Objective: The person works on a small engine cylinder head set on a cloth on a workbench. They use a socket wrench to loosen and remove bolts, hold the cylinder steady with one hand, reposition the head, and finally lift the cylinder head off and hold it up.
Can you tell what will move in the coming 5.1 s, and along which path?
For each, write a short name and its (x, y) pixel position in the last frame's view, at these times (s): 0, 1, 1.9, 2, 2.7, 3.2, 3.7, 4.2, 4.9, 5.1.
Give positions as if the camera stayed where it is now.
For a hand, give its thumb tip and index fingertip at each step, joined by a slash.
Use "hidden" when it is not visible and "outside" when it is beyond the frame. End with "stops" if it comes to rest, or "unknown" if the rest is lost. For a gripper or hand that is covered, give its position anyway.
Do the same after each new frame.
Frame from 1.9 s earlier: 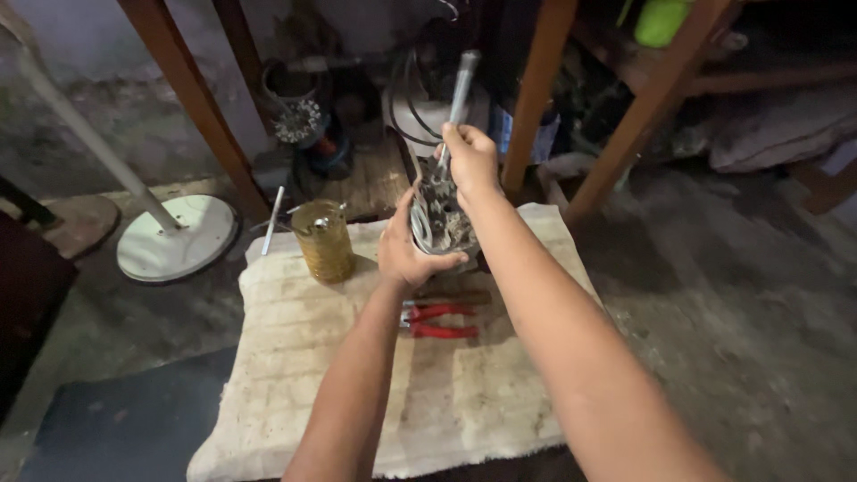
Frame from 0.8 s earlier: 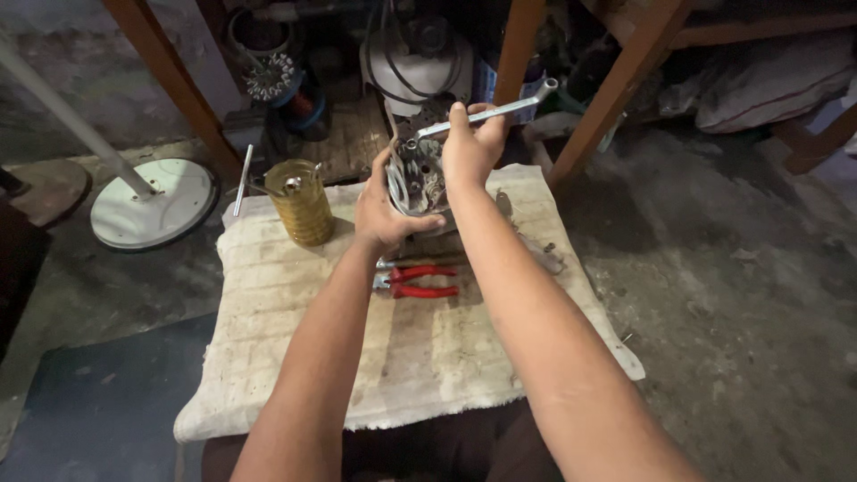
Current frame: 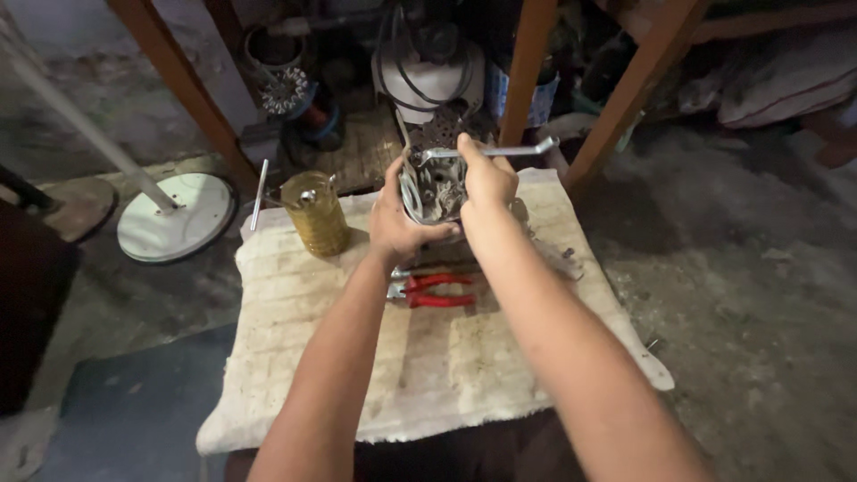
silver offset ring wrench: (486, 151) (410, 103) (418, 136) (420, 136) (407, 147) (405, 145) (414, 135) (513, 94) (499, 140) (494, 148)
right hand: (462, 139)/(467, 143) (406, 114)/(403, 124) (423, 162)/(424, 152) (426, 163)/(429, 153) (422, 161)/(425, 153) (423, 160)/(415, 150) (423, 142)/(425, 145) (487, 88)/(496, 89) (473, 124)/(491, 133) (473, 132)/(488, 141)

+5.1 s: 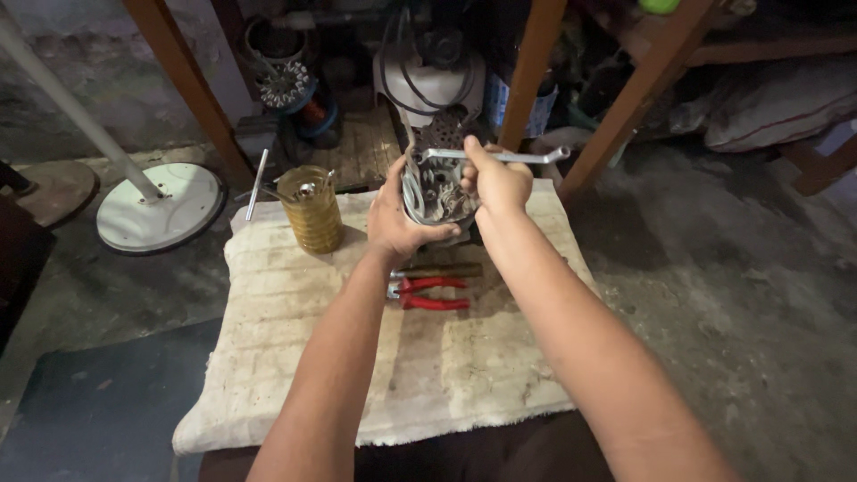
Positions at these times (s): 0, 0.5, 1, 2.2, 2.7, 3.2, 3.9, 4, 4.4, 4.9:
silver offset ring wrench: (491, 155) (491, 152) (467, 116) (415, 101) (468, 97) (497, 158) (498, 159) (497, 161) (500, 167) (408, 100)
right hand: (472, 138)/(486, 148) (468, 135)/(479, 150) (448, 109)/(455, 133) (409, 106)/(404, 113) (457, 89)/(456, 95) (471, 147)/(491, 148) (476, 146)/(492, 150) (475, 150)/(493, 152) (479, 154)/(493, 156) (410, 113)/(402, 124)

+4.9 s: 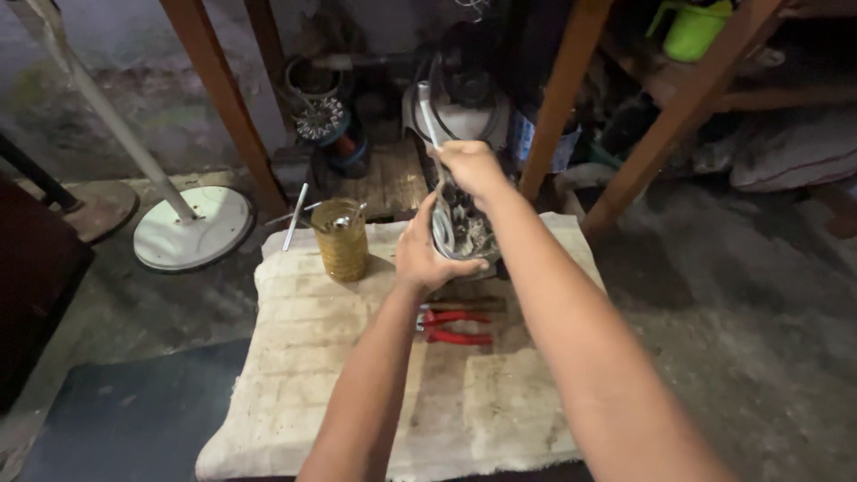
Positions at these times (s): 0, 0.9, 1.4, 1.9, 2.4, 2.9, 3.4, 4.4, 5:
silver offset ring wrench: (435, 134) (529, 188) (526, 195) (524, 209) (440, 140) (509, 139) (524, 201) (481, 125) (525, 199)
right hand: (437, 147)/(428, 156) (499, 179)/(520, 180) (494, 186)/(516, 185) (492, 194)/(514, 199) (448, 150)/(446, 157) (484, 144)/(488, 148) (485, 188)/(504, 190) (471, 130)/(465, 136) (484, 187)/(503, 187)

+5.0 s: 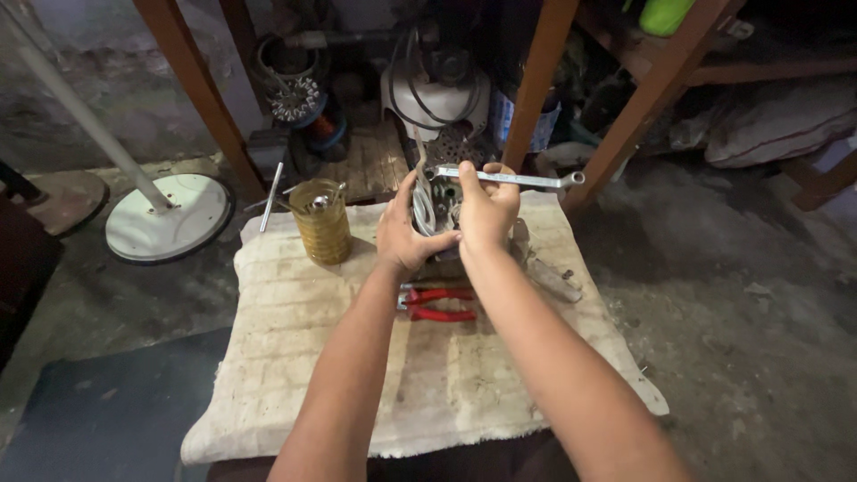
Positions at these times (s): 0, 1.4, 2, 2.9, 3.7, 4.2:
silver offset ring wrench: (506, 178) (499, 132) (505, 168) (505, 173) (507, 188) (502, 172)
right hand: (465, 167)/(484, 167) (473, 136)/(480, 134) (472, 164)/(493, 160) (489, 164)/(492, 164) (500, 175)/(506, 177) (496, 158)/(501, 159)

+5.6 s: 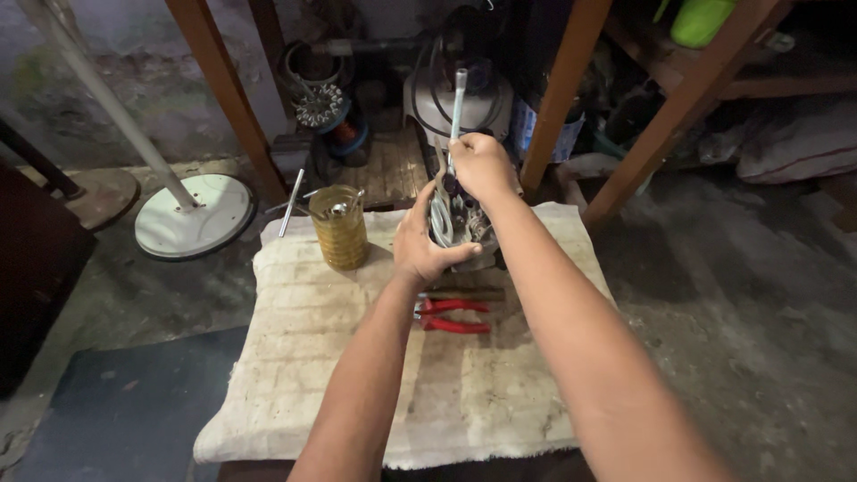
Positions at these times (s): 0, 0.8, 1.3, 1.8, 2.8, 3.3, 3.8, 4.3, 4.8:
silver offset ring wrench: (455, 127) (537, 168) (526, 182) (521, 168) (448, 127) (508, 118) (505, 133) (527, 131) (532, 134)
left hand: (480, 251)/(439, 177) (480, 251)/(437, 176) (480, 251)/(438, 174) (481, 252)/(440, 175) (479, 253)/(439, 179) (477, 259)/(438, 183) (472, 254)/(439, 178) (450, 188)/(448, 168) (451, 189)/(446, 163)
right hand: (452, 140)/(456, 149) (493, 162)/(517, 156) (484, 170)/(510, 175) (480, 161)/(503, 160) (447, 140)/(444, 145) (483, 139)/(486, 150) (482, 138)/(478, 147) (499, 130)/(500, 139) (502, 137)/(503, 143)

